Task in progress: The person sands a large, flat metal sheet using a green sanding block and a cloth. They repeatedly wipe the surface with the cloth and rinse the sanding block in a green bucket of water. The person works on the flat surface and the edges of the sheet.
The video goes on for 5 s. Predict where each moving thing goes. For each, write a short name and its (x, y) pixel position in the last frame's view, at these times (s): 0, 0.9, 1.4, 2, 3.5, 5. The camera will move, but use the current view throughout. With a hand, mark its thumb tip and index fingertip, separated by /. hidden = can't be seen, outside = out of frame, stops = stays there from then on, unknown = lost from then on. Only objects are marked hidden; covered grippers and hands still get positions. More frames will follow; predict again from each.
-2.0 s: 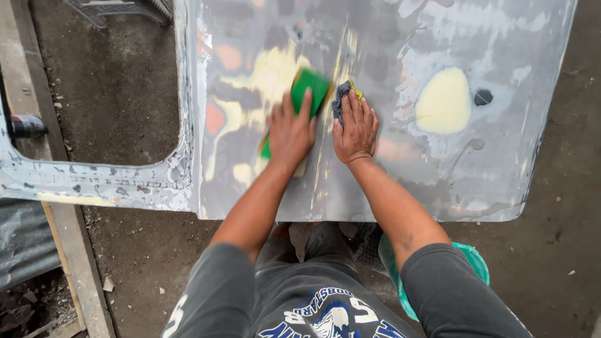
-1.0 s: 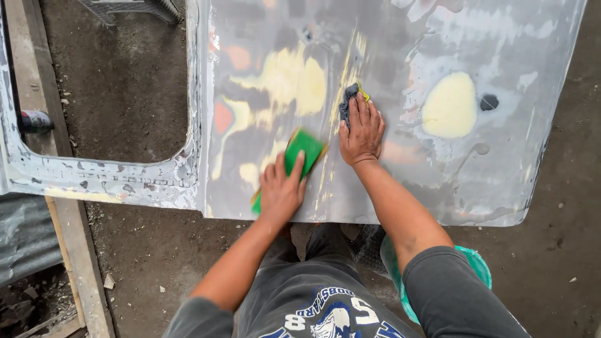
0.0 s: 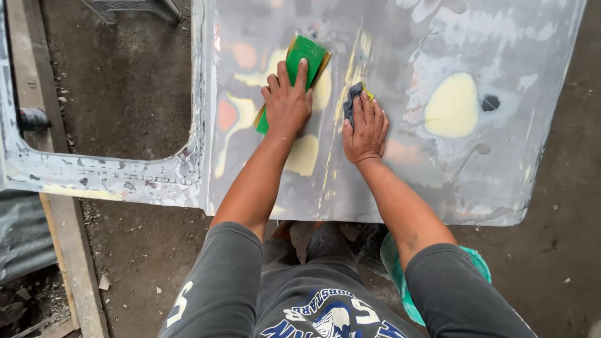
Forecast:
green sanding block: (293, 84) (303, 156) (317, 97) (307, 83) (284, 126) (262, 152)
gray and yellow cloth: (356, 102) (357, 100) (355, 101) (355, 101) (339, 131) (342, 90)
left hand: (307, 94)/(302, 60) (318, 165)/(314, 136) (332, 106)/(326, 73) (321, 94)/(313, 62) (299, 140)/(296, 107) (280, 157)/(266, 130)
right hand: (347, 121)/(358, 96) (347, 123)/(358, 96) (347, 125)/(357, 99) (345, 125)/(356, 98) (328, 151)/(340, 128) (336, 111)/(344, 86)

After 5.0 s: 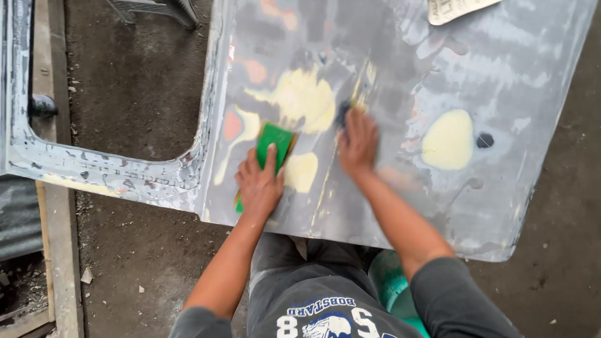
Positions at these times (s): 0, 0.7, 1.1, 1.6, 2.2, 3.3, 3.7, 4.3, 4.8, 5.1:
green sanding block: (265, 166) (216, 152) (227, 127) (223, 130) (186, 147) (184, 180) (243, 167) (275, 214) (372, 286) (415, 324)
gray and yellow cloth: (348, 115) (248, 91) (342, 77) (306, 125) (234, 114) (216, 171) (260, 136) (312, 172) (376, 253) (419, 312)
left hand: (282, 172)/(272, 146) (232, 161)/(221, 134) (242, 136)/(233, 105) (238, 139)/(228, 108) (197, 143)/(176, 120) (181, 166)/(189, 151) (230, 149)/(247, 156) (277, 200)/(294, 192) (385, 284)/(395, 275) (436, 326)/(439, 319)
right hand: (340, 133)/(350, 111) (239, 102)/(233, 91) (313, 87)/(327, 69) (289, 144)/(290, 121) (215, 140)/(208, 117) (190, 184)/(193, 178) (220, 167)/(232, 174) (302, 211)/(303, 210) (389, 326)/(409, 311) outside

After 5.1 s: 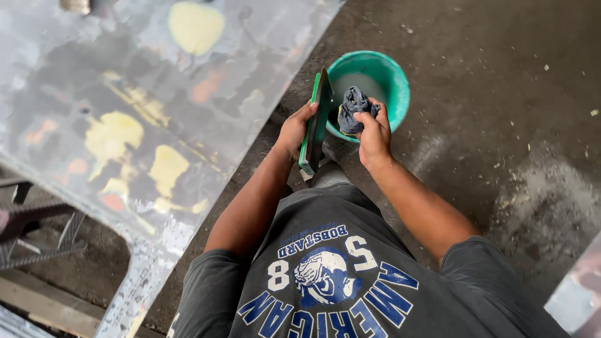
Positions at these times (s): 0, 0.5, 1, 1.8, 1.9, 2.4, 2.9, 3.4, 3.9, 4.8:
green sanding block: (315, 122) (350, 94) (343, 94) (382, 101) (377, 104) (365, 117) (371, 112) (387, 82) (384, 90) (387, 77)
gray and yellow cloth: (355, 110) (385, 99) (350, 98) (350, 98) (350, 98) (348, 94) (358, 87) (396, 63) (389, 69) (371, 72)
left hand: (314, 105)/(322, 99) (356, 79)/(364, 85) (347, 78)/(354, 82) (371, 90)/(373, 95) (366, 94)/(367, 97) (360, 104)/(364, 103) (357, 93)/(353, 90) (396, 66)/(391, 56) (399, 69)/(382, 67) (372, 72)/(368, 65)
right hand: (358, 116)/(363, 99) (395, 94)/(406, 78) (367, 112)/(367, 110) (392, 96)/(389, 102) (388, 98)/(384, 101) (366, 112)/(379, 118) (377, 109)/(380, 111) (401, 82)/(387, 74) (397, 87)/(381, 82) (384, 73)/(385, 67)

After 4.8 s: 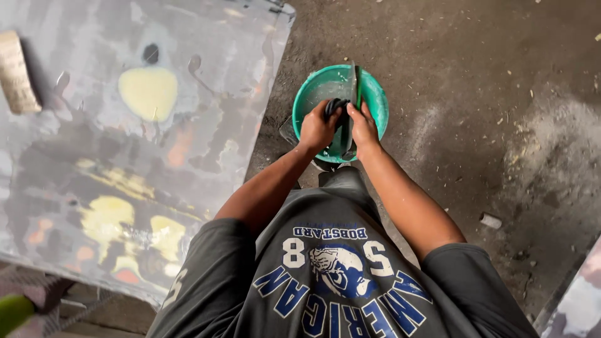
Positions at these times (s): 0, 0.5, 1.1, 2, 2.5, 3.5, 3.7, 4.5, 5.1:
green sanding block: (355, 108) (314, 108) (202, 222) (179, 239) (178, 188) (164, 204) (155, 235) (139, 242) (113, 223)
gray and yellow cloth: (336, 111) (307, 127) (185, 243) (171, 307) (189, 227) (146, 262) (135, 293) (121, 282) (38, 240)
left hand: (338, 110)/(332, 102) (311, 126)/(294, 117) (199, 242)/(172, 240) (188, 301)/(165, 305) (209, 223)/(191, 215) (168, 274)/(147, 255) (155, 293)/(131, 290) (147, 281)/(122, 274) (54, 234)/(27, 233)
right hand: (351, 107)/(351, 96) (314, 117)/(304, 113) (201, 227)/(192, 207) (195, 246)/(167, 236) (190, 199)/(163, 186) (180, 213)/(153, 199) (173, 244)/(144, 234) (153, 254)/(130, 241) (132, 237)/(106, 219)

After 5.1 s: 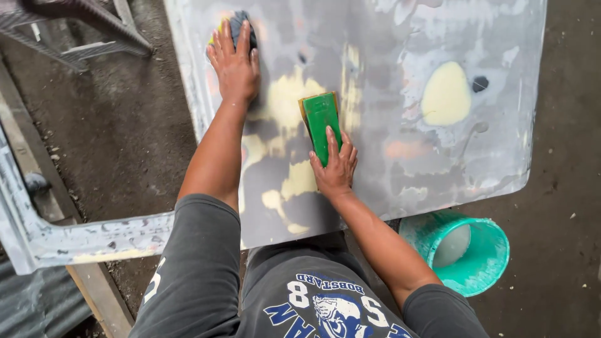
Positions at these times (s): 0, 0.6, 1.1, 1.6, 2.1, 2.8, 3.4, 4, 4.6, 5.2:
green sanding block: (324, 133) (400, 133) (406, 172) (328, 196) (312, 193) (315, 188) (317, 177) (315, 174) (321, 160) (320, 164)
gray and yellow cloth: (237, 35) (369, 59) (367, 178) (255, 204) (241, 180) (243, 138) stops
left hand: (255, 53)/(246, 23) (361, 84)/(385, 62) (360, 194)/(379, 185) (263, 224)/(273, 206) (256, 198)/(252, 178) (264, 157)/(254, 132) stops
right hand: (312, 156)/(329, 128) (382, 142)/(412, 126) (390, 175)/(419, 164) (313, 208)/(330, 187) (299, 209)/(312, 185) (302, 203)/(316, 179) (304, 191)/(318, 166) (302, 189)/(316, 164) (306, 173)/(323, 148) (308, 178)/(321, 153)

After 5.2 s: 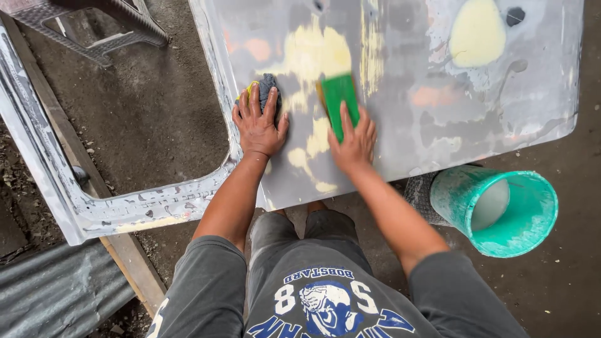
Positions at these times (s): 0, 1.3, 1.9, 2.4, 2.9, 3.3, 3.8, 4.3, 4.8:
green sanding block: (343, 115) (332, 81) (338, 86) (335, 148) (342, 91) (332, 72) (328, 123) (330, 145) (331, 104)
gray and yellow cloth: (263, 94) (263, 87) (268, 87) stops
right hand: (330, 132)/(343, 103) (318, 100)/(332, 66) (323, 103)/(340, 71) (325, 167)/(337, 139) (327, 114)/(342, 80) (317, 92)/(334, 59) (317, 142)/(327, 111) (320, 161)/(330, 131) (318, 125)/(332, 92)

